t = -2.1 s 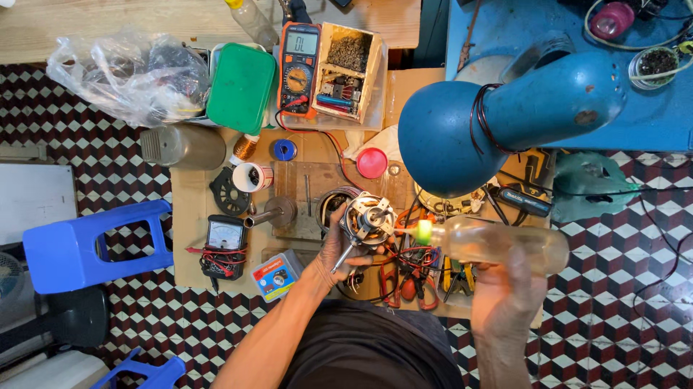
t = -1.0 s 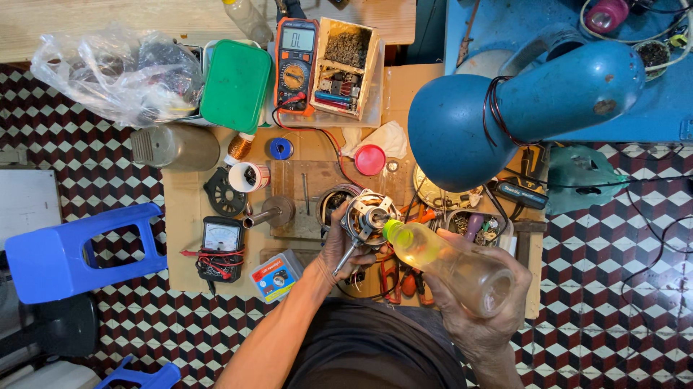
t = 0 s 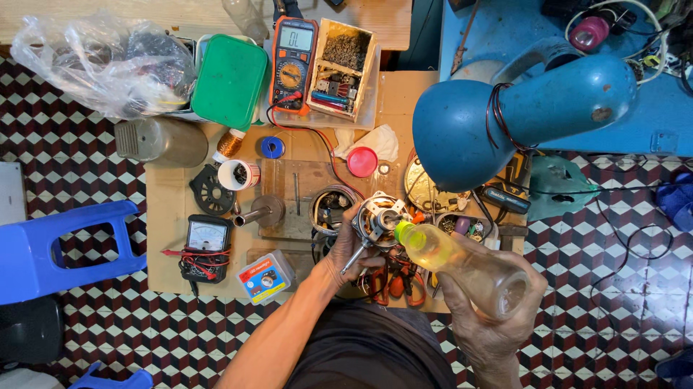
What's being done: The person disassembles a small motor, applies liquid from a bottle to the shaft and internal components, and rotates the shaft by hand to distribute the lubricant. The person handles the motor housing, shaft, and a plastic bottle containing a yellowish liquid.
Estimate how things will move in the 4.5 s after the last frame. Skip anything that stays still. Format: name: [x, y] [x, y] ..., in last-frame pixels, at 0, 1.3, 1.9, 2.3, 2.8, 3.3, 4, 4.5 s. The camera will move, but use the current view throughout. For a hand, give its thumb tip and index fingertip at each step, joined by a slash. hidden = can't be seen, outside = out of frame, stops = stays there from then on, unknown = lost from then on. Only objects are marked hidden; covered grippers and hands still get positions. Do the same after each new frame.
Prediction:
small metal motor with shaft: [381, 220] [381, 229] [429, 244] [438, 244] [431, 248] [428, 251] [426, 246] [419, 244]
clear plastic oil bottle with green cap: [468, 268] [484, 283] [622, 329] [573, 332] [556, 319] [528, 337] [501, 339] [466, 352]
left hand: [356, 200]/[396, 215] [356, 209]/[398, 226] [409, 257]/[424, 223] [432, 272]/[425, 217] [436, 288]/[420, 217] [439, 294]/[419, 216] [440, 287]/[412, 215] [439, 283]/[400, 211]
right hand: [441, 277]/[496, 254] [461, 288]/[518, 273] [675, 367]/[657, 313] [590, 367]/[602, 328] [584, 352]/[592, 307] [519, 345]/[569, 331] [463, 330]/[541, 333] [426, 346]/[502, 332]

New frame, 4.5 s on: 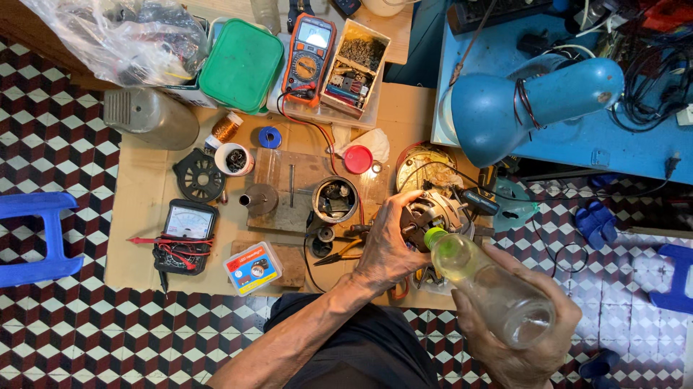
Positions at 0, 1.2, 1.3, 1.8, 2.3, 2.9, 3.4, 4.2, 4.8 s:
small metal motor with shaft: [433, 218] [480, 258] [483, 262] [479, 269] [463, 262] [458, 258] [454, 256] [448, 255] [440, 258]
clear plastic oil bottle with green cap: [494, 287] [560, 266] [560, 255] [526, 223] [490, 205] [480, 200] [475, 199] [467, 198] [455, 201]
left hand: [449, 252]/[418, 190] [488, 301]/[488, 222] [486, 301]/[487, 226] [475, 304]/[479, 227] [463, 294]/[463, 225] [462, 292]/[459, 220] [462, 291]/[459, 219] [461, 289]/[457, 216] [461, 291]/[463, 240]
right hand: [456, 290]/[524, 266] [533, 267]/[605, 250] [530, 260]/[601, 238] [497, 234]/[554, 199] [463, 223]/[508, 184] [455, 218]/[500, 178] [447, 217]/[494, 179] [444, 216]/[487, 180] [438, 218]/[478, 174]

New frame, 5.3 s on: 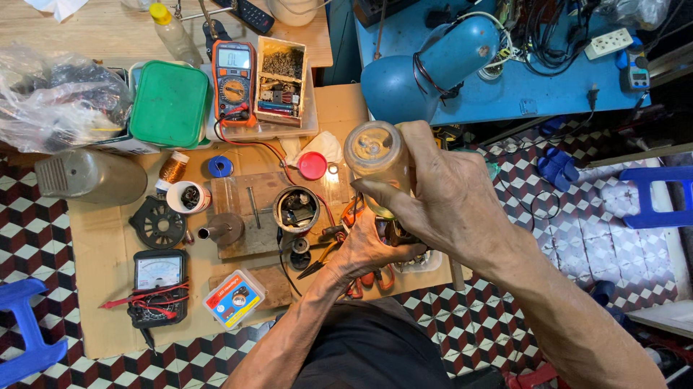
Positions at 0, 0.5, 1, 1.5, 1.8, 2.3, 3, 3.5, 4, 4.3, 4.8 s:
small metal motor with shaft: [396, 230] [397, 229] [401, 226] [400, 221] [400, 221] [406, 217] [422, 206] [411, 209] [401, 200] [398, 197] [370, 193]
clear plastic oil bottle with green cap: [378, 166] [384, 162] [407, 159] [415, 152] [414, 152] [424, 151] [492, 152] [550, 141] [495, 95] [498, 90] [507, 77]
left hand: [420, 251]/[414, 216] [423, 250]/[417, 211] [426, 246]/[404, 190] [425, 243]/[401, 186] [426, 242]/[403, 185] [429, 237]/[408, 182] [429, 231]/[409, 175] [415, 232]/[394, 183] [406, 221]/[380, 174] [402, 217]/[381, 168] [371, 206]/[360, 175]
right hand: [364, 187]/[387, 141] [367, 194]/[393, 135] [384, 191]/[419, 137] [390, 185]/[426, 131] [390, 183]/[424, 130] [397, 181]/[434, 126] [477, 156]/[511, 132] [579, 136]/[529, 137] [506, 93]/[472, 90] [512, 90]/[469, 95] [433, 193]/[425, 183]

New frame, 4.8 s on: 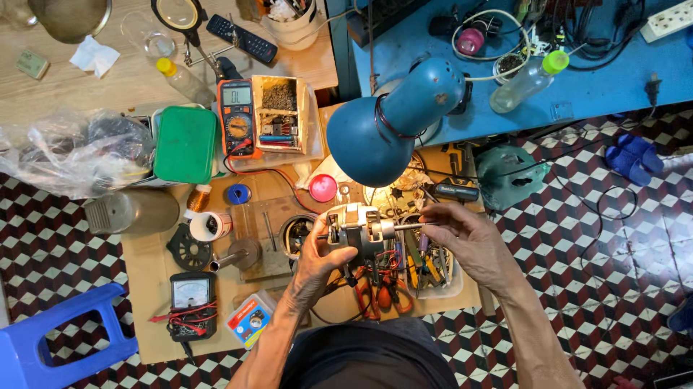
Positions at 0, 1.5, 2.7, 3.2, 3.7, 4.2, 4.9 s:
small metal motor with shaft: [357, 231] [320, 232] [324, 237] [350, 238] [356, 247] stops
left hand: [354, 250]/[349, 210] [291, 226]/[314, 220] [301, 216]/[339, 225] [342, 211]/[371, 224] [344, 218]/[377, 230] [341, 220]/[373, 230] [337, 223]/[372, 231]
right hand: [427, 230]/[422, 216] [410, 213]/[403, 237] [340, 240]/[354, 236] [361, 238]/[374, 234] [371, 246]/[385, 243] [370, 247]/[403, 253] [365, 245]/[389, 244]

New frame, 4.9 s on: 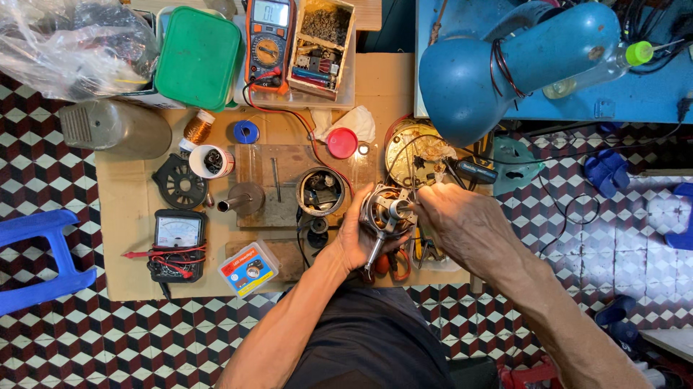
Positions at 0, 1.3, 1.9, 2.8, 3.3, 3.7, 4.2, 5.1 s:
small metal motor with shaft: [389, 212] [438, 219] [453, 235] [440, 248] [436, 242] [432, 249] [428, 249] [425, 245]
left hand: [368, 183]/[400, 198] [423, 219]/[426, 206] [456, 273]/[435, 208] [439, 282]/[441, 211] [427, 272]/[431, 214] [430, 283]/[433, 214] [417, 279]/[423, 220] [381, 245]/[395, 214]
right hand: [411, 210]/[435, 212] [516, 202]/[509, 225] [542, 212]/[529, 224] [514, 253]/[515, 278] [522, 255]/[509, 264] [519, 258]/[512, 256] [507, 237]/[505, 247] [469, 269]/[477, 267]

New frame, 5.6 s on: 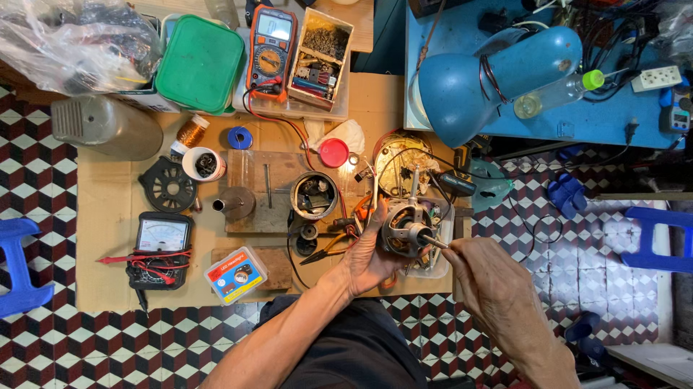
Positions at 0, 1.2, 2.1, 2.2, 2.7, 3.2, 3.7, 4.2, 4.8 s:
small metal motor with shaft: [406, 230] [383, 177] [382, 181] [384, 182] [383, 178] [386, 184] [384, 201] [383, 177] [380, 187]
clear plastic oil bottle with green cap: [554, 94] [554, 94] [554, 94] [554, 94] [554, 94] [554, 94] [554, 94] [579, 93] [472, 213]
left hand: [377, 203]/[415, 212] [371, 167]/[369, 163] [373, 179]/[359, 176] [374, 180]/[363, 177] [371, 175]/[367, 175] [362, 163]/[386, 170] [359, 179]/[391, 189] [354, 160]/[391, 166] [356, 164]/[392, 176]
right hand: [448, 258]/[452, 251] [446, 192]/[447, 210] [447, 190]/[448, 210] [451, 187]/[448, 215] [446, 193]/[448, 202] [434, 191]/[437, 199] [541, 169]/[533, 183] [541, 104]/[566, 93] [458, 247]/[458, 202]

